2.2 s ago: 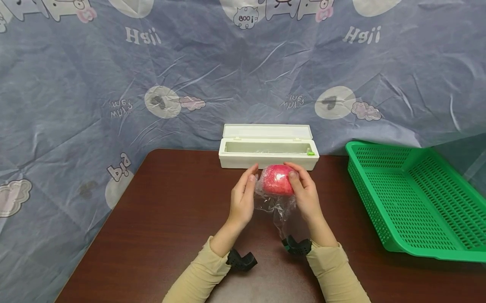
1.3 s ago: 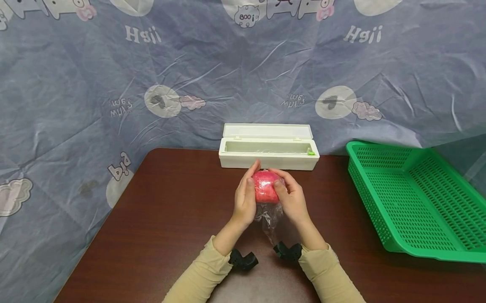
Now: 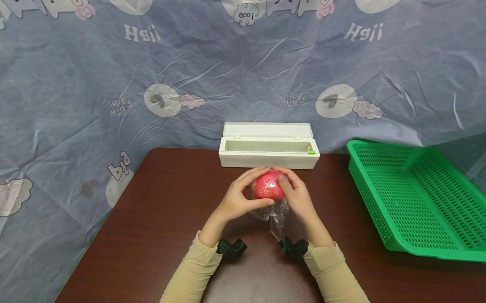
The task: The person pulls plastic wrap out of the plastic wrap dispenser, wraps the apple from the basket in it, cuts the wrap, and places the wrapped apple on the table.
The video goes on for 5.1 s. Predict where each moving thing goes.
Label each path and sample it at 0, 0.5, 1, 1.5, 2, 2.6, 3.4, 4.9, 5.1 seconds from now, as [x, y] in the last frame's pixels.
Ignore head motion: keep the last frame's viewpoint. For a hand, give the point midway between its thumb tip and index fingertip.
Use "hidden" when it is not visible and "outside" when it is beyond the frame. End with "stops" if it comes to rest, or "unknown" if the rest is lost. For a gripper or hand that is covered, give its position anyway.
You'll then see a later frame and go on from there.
red apple: [268, 186] [262, 177] [255, 171] [255, 171] [258, 173] [263, 177] [278, 187] [285, 192] [283, 194]
clear plastic wrap sheet: [271, 205] [270, 195] [266, 187] [266, 185] [269, 186] [274, 189] [278, 200] [287, 208] [286, 209]
left hand: [274, 185] [267, 177] [258, 170] [259, 170] [261, 172] [268, 177] [285, 189] [286, 196] [287, 199]
right hand: [280, 173] [284, 171] [286, 174] [289, 175] [296, 171] [297, 170] [292, 170] [299, 171] [296, 171]

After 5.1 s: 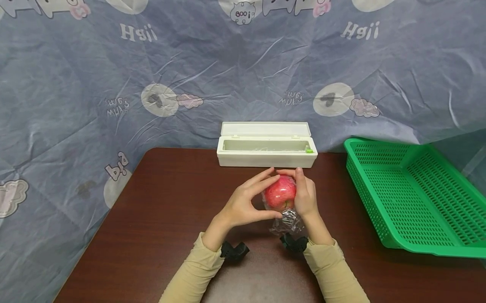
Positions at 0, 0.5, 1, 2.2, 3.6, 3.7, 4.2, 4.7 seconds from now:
red apple: [281, 193] [277, 192] [273, 185] [266, 180] [271, 183] [271, 183] [276, 184] [279, 186]
clear plastic wrap sheet: [284, 208] [282, 208] [281, 199] [277, 186] [274, 186] [274, 186] [278, 186] [281, 188]
left hand: [285, 198] [282, 195] [275, 183] [272, 179] [274, 180] [274, 180] [277, 181] [279, 183]
right hand: [294, 170] [289, 170] [292, 168] [304, 162] [290, 169] [291, 168] [294, 167] [297, 168]

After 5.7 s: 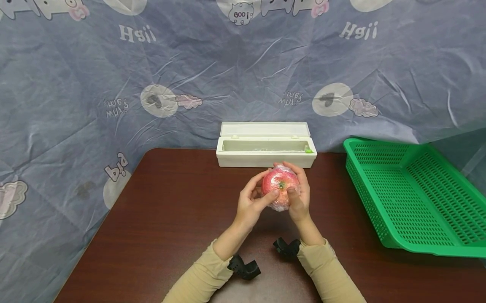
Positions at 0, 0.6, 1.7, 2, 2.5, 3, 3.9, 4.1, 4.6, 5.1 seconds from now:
red apple: [280, 187] [279, 184] [275, 186] [273, 188] [270, 188] [268, 186] [267, 182] [267, 181] [266, 180] [269, 183]
clear plastic wrap sheet: [280, 189] [279, 186] [277, 186] [275, 188] [272, 188] [271, 187] stops
left hand: [280, 181] [278, 179] [277, 187] [278, 188] [276, 188] [272, 185] [269, 178] [267, 177] [265, 178] [266, 182]
right hand: [292, 174] [285, 174] [281, 174] [279, 176] [275, 176] [280, 172] [279, 177] [277, 176] [275, 178] [276, 183]

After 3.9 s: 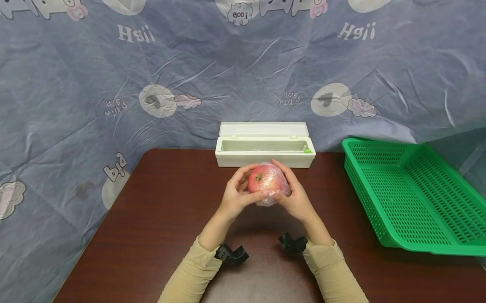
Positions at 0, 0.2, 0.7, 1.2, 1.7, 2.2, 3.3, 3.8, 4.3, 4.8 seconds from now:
right hand: [278, 177] [276, 176] [274, 178] [275, 183] [270, 187] [272, 181] [283, 170] [271, 180] [273, 184] [276, 181]

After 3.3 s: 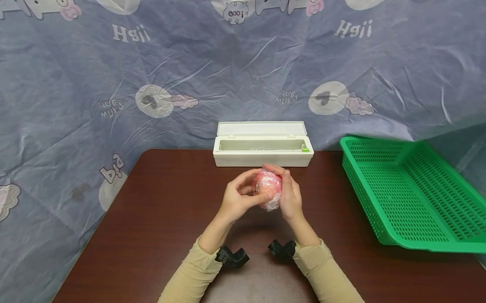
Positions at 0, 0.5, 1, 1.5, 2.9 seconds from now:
left hand: [271, 184] [260, 177] [261, 177] [259, 182] unknown
right hand: [281, 170] [269, 179] [270, 184] [274, 180] unknown

